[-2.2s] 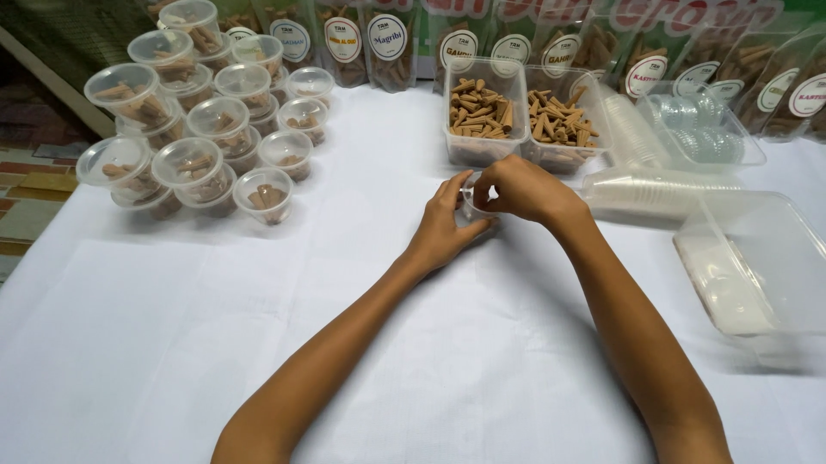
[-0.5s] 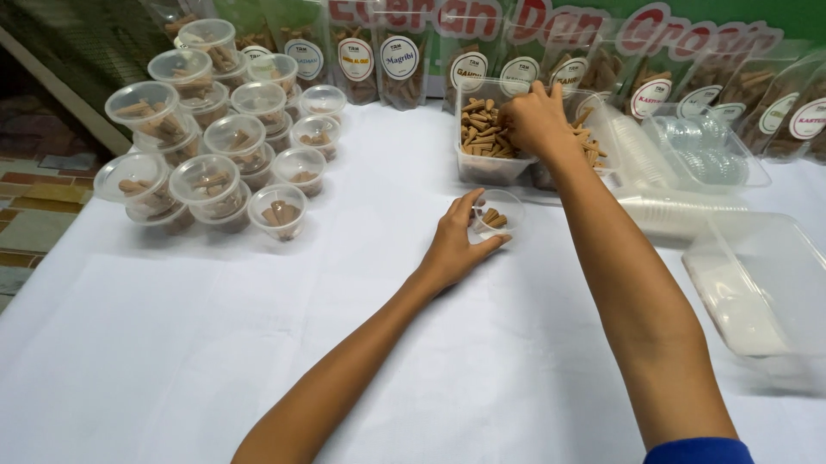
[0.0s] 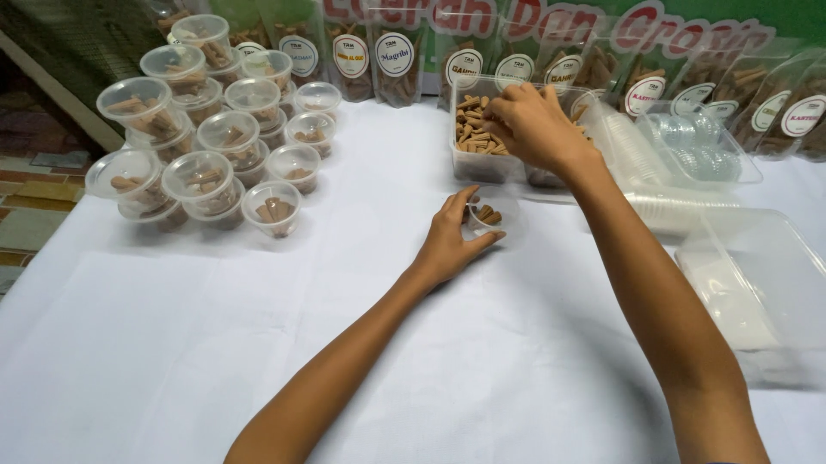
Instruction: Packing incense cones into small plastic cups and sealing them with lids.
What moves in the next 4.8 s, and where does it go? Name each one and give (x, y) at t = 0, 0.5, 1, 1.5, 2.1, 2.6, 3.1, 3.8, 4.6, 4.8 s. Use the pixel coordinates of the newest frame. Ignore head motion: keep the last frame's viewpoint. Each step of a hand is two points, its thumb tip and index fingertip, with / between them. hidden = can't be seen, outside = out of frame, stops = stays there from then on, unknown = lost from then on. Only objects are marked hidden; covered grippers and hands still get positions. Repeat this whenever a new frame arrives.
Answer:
brown incense cone: (488, 125) (484, 216) hidden hidden hidden hidden hidden hidden hidden hidden
brown incense cone: hidden hidden hidden hidden hidden hidden hidden (497, 158) (479, 208) (478, 209)
right hand: (484, 125)/(486, 119) (492, 223)/(486, 221) (490, 224)/(482, 224) (488, 223)/(483, 222) (491, 223)/(484, 222) (494, 174)/(490, 166) (500, 118)/(502, 113) (504, 169)/(501, 162) (483, 215)/(474, 211) (478, 216)/(479, 215)

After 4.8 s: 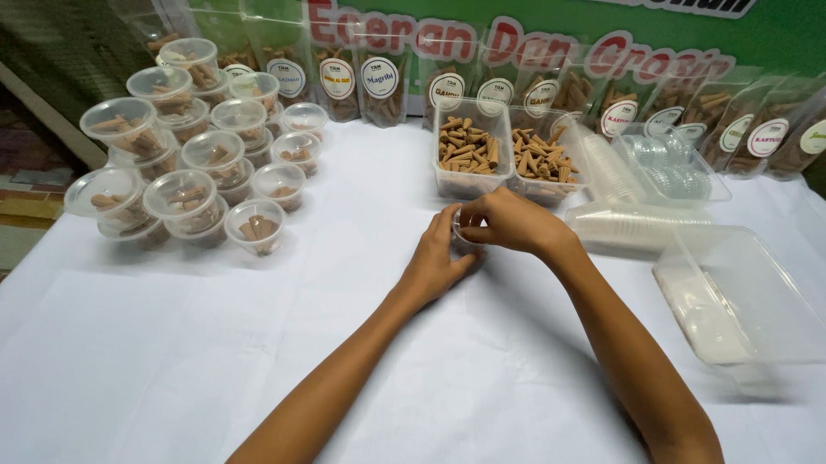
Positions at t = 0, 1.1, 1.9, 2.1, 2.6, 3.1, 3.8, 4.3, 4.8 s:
brown incense cone: hidden hidden hidden hidden hidden (463, 141) (472, 192) (465, 226) (466, 231)
right hand: (464, 235)/(466, 233) (471, 234)/(464, 235) (484, 148)/(475, 128) (469, 137)/(469, 131) (464, 137)/(462, 132) (472, 144)/(465, 136) (472, 206)/(465, 182) (465, 235)/(461, 213) (471, 231)/(458, 219)

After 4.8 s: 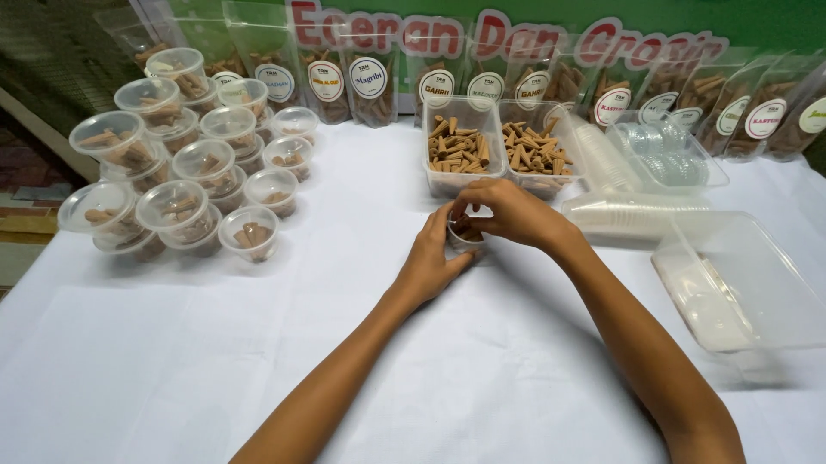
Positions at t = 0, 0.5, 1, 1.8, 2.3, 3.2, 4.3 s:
right hand: (468, 227)/(454, 216) (468, 225)/(457, 219) (471, 227)/(463, 224) (472, 237)/(474, 230) (472, 223)/(471, 214) (461, 146)/(458, 127) (470, 238)/(468, 229)

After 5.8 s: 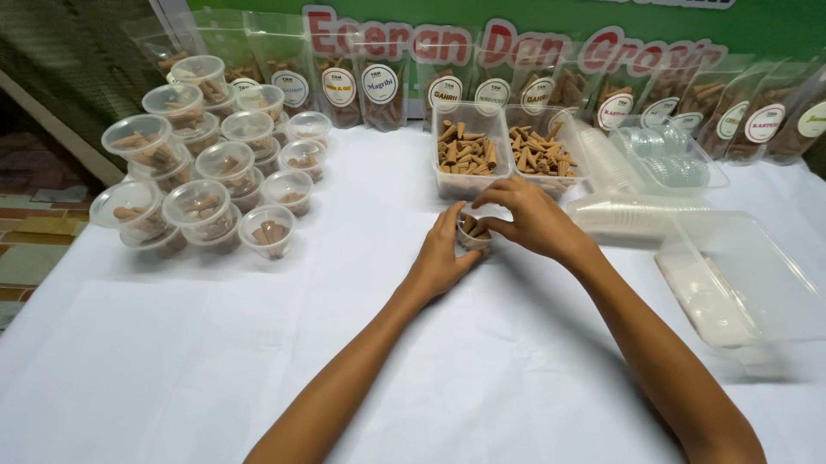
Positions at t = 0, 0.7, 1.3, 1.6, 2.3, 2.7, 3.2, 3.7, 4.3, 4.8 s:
small clear plastic cup: (475, 228) (581, 265) (612, 274) (610, 275) (617, 275) (615, 275) (615, 276) (595, 266) (476, 247) (483, 251)
round clear plastic lid: hidden hidden hidden hidden hidden hidden (717, 270) (723, 185) (530, 193) (517, 210)
left hand: (480, 251)/(466, 201) (580, 292)/(563, 236) (608, 299)/(595, 245) (606, 299)/(593, 246) (611, 300)/(593, 246) (610, 300)/(593, 247) (610, 301)/(592, 247) (592, 289)/(575, 236) (478, 270)/(456, 219) (497, 262)/(463, 207)
right hand: (483, 224)/(476, 210) (591, 242)/(583, 237) (626, 256)/(615, 248) (623, 255)/(612, 247) (735, 275)/(729, 245) (733, 327)/(709, 288) (703, 302)/(720, 250) (709, 181)/(727, 165) (529, 205)/(535, 198) (533, 213)/(523, 214)

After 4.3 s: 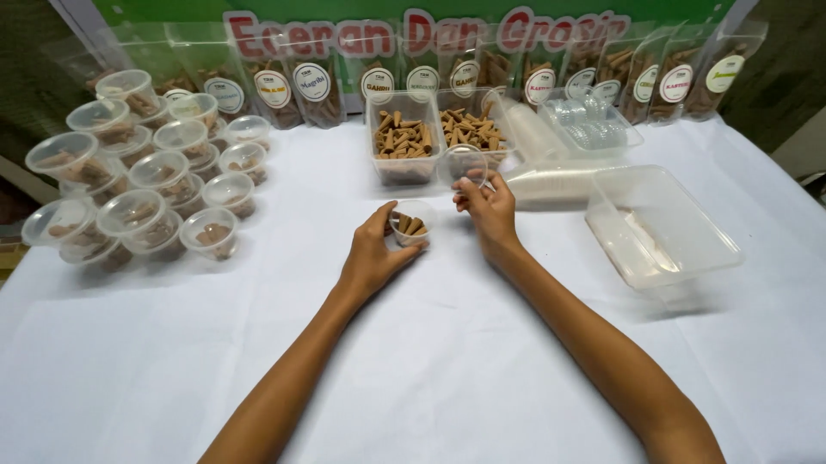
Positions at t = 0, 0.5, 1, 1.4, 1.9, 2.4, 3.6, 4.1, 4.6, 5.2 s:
round clear plastic lid: (463, 169) (449, 185) (419, 214) (420, 209) (418, 211) (425, 221) (420, 221) (420, 226) (419, 229) (415, 231)
left hand: (421, 248)/(395, 202) (434, 237)/(397, 188) (418, 217)/(406, 222) (417, 217)/(411, 224) (413, 212)/(411, 228) (421, 221)/(417, 233) (422, 225)/(414, 235) stops
right hand: (463, 181)/(470, 174) (464, 187)/(456, 189) (443, 209)/(435, 222) (442, 206)/(440, 218) (442, 212)/(441, 228) (445, 217)/(446, 237) (446, 213)/(440, 233) (444, 212)/(440, 236) (441, 214)/(440, 240) (436, 216)/(439, 246)

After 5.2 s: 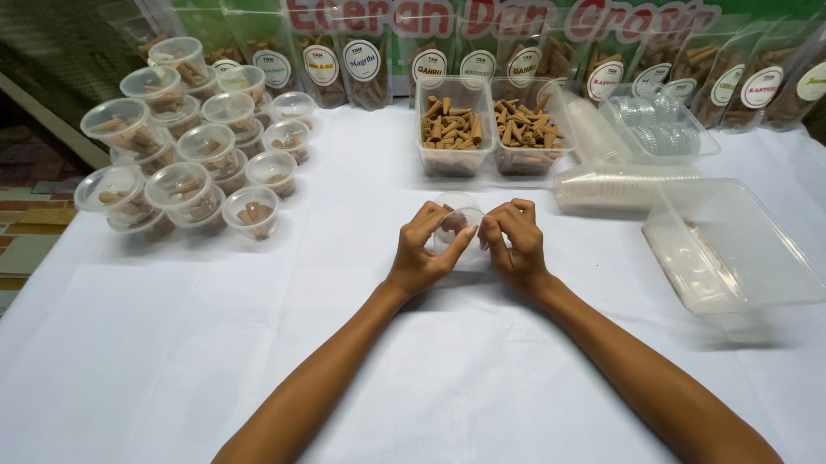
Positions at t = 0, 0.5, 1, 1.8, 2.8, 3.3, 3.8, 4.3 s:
round clear plastic lid: (462, 229) (466, 232) (468, 234) (496, 203) (459, 197) (462, 213) (463, 208) (470, 202)
left hand: (472, 229)/(465, 233) (480, 235)/(472, 241) (483, 239)/(471, 245) (474, 226)/(450, 184) (470, 250)/(432, 177) (472, 250)/(453, 195) (479, 237)/(452, 181) (463, 210)/(450, 190)
right hand: (487, 216)/(486, 247) (487, 218)/(478, 236) (489, 218)/(490, 248) (504, 207)/(506, 198) (478, 209)/(471, 199) (468, 223)/(460, 215) (484, 199)/(477, 187) (481, 203)/(480, 192)

